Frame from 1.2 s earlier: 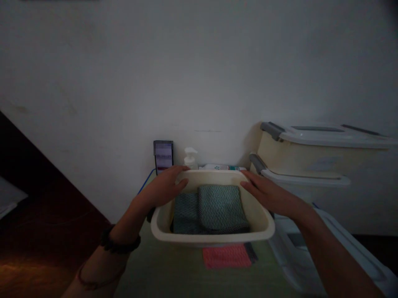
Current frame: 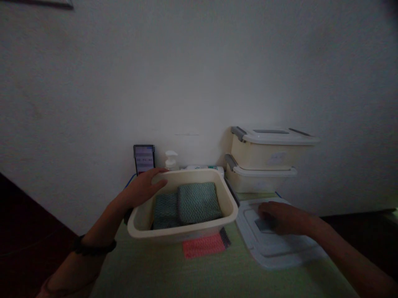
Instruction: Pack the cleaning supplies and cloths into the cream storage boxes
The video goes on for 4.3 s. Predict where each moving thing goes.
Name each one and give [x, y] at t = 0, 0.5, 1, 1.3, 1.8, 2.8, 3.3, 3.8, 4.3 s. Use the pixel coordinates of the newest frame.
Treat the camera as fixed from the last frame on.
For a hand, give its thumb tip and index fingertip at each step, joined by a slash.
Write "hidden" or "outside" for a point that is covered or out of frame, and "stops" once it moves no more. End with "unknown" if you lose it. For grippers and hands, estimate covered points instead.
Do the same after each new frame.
white lid with grey handle: [277, 230] [278, 205] [200, 182] [183, 177] [170, 156] [190, 186] [187, 190] [188, 197] [189, 196]
left hand: [168, 180]/[168, 172] [165, 173]/[165, 168] [145, 159]/[154, 165] [156, 166]/[161, 154] [140, 155]/[142, 149] [154, 167]/[156, 158] [154, 169]/[154, 165] [154, 177]/[160, 170] [171, 173]/[171, 171]
right hand: [279, 227]/[267, 224] [281, 206]/[273, 199] [212, 180]/[198, 171] [198, 173]/[188, 165] [233, 147]/[224, 142] [217, 160]/[215, 160] [211, 166]/[209, 165] [209, 169]/[206, 170] [206, 170]/[203, 173]

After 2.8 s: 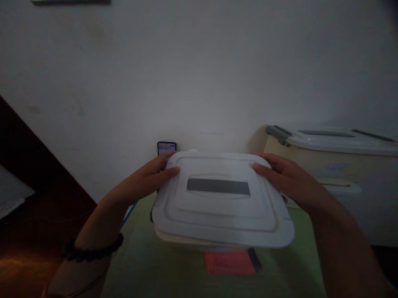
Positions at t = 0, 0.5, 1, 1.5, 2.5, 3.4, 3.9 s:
cream storage box with green cloths: [218, 247] [218, 247] [218, 247] [218, 247] [218, 247] [216, 231] [218, 229]
white lid with grey handle: [219, 193] [213, 195] [214, 204] [215, 203] [214, 207] [217, 192] [220, 190]
left hand: [180, 168]/[180, 156] [178, 169]/[177, 164] [177, 176]/[182, 168] [195, 175]/[193, 170] [198, 199]/[205, 196] [184, 175]/[188, 183] [185, 174]/[188, 182]
right hand: [251, 165]/[246, 163] [240, 169]/[236, 168] [237, 174]/[232, 173] [233, 174]/[228, 176] [218, 200]/[217, 195] [222, 189]/[225, 186] [241, 185]/[242, 180]

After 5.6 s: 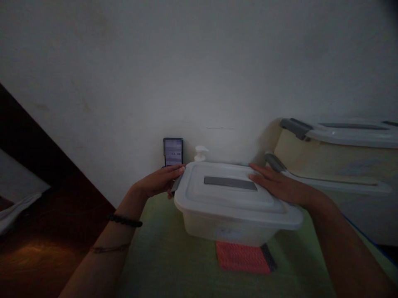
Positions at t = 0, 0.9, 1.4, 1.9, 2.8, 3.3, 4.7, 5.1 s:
cream storage box with green cloths: [233, 228] [232, 229] [231, 229] [232, 230] [230, 233] [225, 230] stops
white lid with grey handle: [231, 190] [231, 189] [231, 189] [231, 191] [230, 193] [222, 188] [217, 190] [219, 190]
right hand: [249, 176]/[246, 166] [249, 176]/[246, 166] [249, 177]/[244, 165] [249, 178]/[246, 167] [256, 177]/[249, 168] [266, 176]/[257, 169] [259, 174]/[256, 177] [263, 176]/[251, 177]

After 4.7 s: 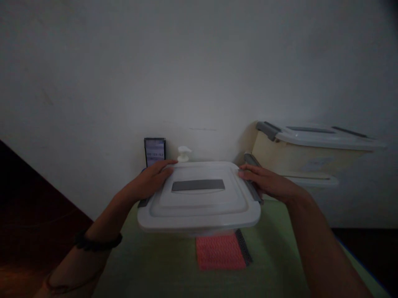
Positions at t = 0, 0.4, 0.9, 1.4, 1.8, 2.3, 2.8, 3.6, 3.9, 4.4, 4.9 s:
cream storage box with green cloths: [200, 232] [202, 230] [205, 229] [207, 227] [206, 226] [206, 228] [205, 230] [203, 229] [203, 228] [203, 230] [203, 234]
left hand: [174, 167]/[177, 163] [174, 166]/[176, 163] [167, 174]/[172, 176] [166, 174]/[173, 174] [171, 174]/[171, 179] [174, 176]/[171, 179] [174, 177]/[170, 180] [173, 175]/[168, 177] [183, 185]/[185, 170] [189, 191]/[192, 183] [194, 195]/[192, 185]
right hand: [237, 173]/[235, 176] [241, 175]/[231, 177] [241, 179]/[234, 175] [238, 178]/[232, 178] [233, 176]/[233, 176] [232, 177]/[232, 181] [242, 181]/[235, 176] [236, 177]/[233, 178] [232, 180]/[229, 174] [214, 186]/[211, 183] [205, 180]/[210, 184]

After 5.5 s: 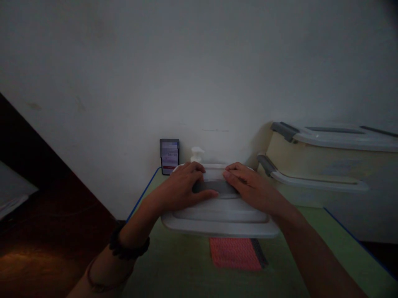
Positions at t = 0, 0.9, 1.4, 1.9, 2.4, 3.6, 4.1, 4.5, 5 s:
cream storage box with green cloths: [218, 235] [218, 232] [218, 231] [219, 232] [219, 232] [218, 223] [223, 218] [295, 255] [349, 278]
white lid with grey handle: [217, 195] [215, 193] [215, 193] [216, 194] [217, 193] [218, 187] [225, 179] [297, 202] [355, 232]
left hand: [216, 196]/[202, 190] [209, 195]/[207, 185] [208, 195]/[206, 184] [202, 188]/[206, 183] [205, 193]/[205, 184] [181, 169]/[180, 169] [186, 164]/[187, 171] [237, 186]/[239, 177] [307, 221]/[286, 199]
right hand: [224, 173]/[226, 189] [221, 182]/[226, 189] [221, 181]/[225, 188] [224, 177]/[231, 189] [224, 178]/[230, 186] [253, 187]/[249, 176] [263, 175]/[255, 165] [350, 192]/[325, 179] outside/[373, 205]

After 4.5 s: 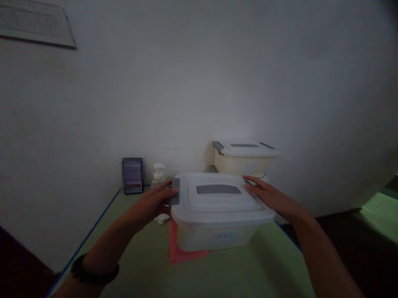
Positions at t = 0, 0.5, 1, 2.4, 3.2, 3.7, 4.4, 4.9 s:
cream storage box with green cloths: [219, 232] [255, 240] [254, 240] [254, 240] [254, 240] [258, 243] [257, 237] [263, 191]
white lid with grey handle: [219, 195] [253, 209] [255, 209] [255, 209] [255, 209] [256, 208] [255, 205] [265, 161]
cream storage box with closed white lid: [243, 156] [243, 156] [243, 156] [131, 219] [154, 216] stops
left hand: [179, 191]/[185, 185] [226, 207]/[222, 196] [226, 164]/[211, 155] unknown
right hand: [246, 184]/[241, 179] [274, 197]/[269, 191] [283, 157]/[277, 158] [177, 206]/[176, 213] [189, 207]/[186, 195] [264, 187]/[261, 184] [295, 202]/[276, 203] [315, 159]/[293, 160]

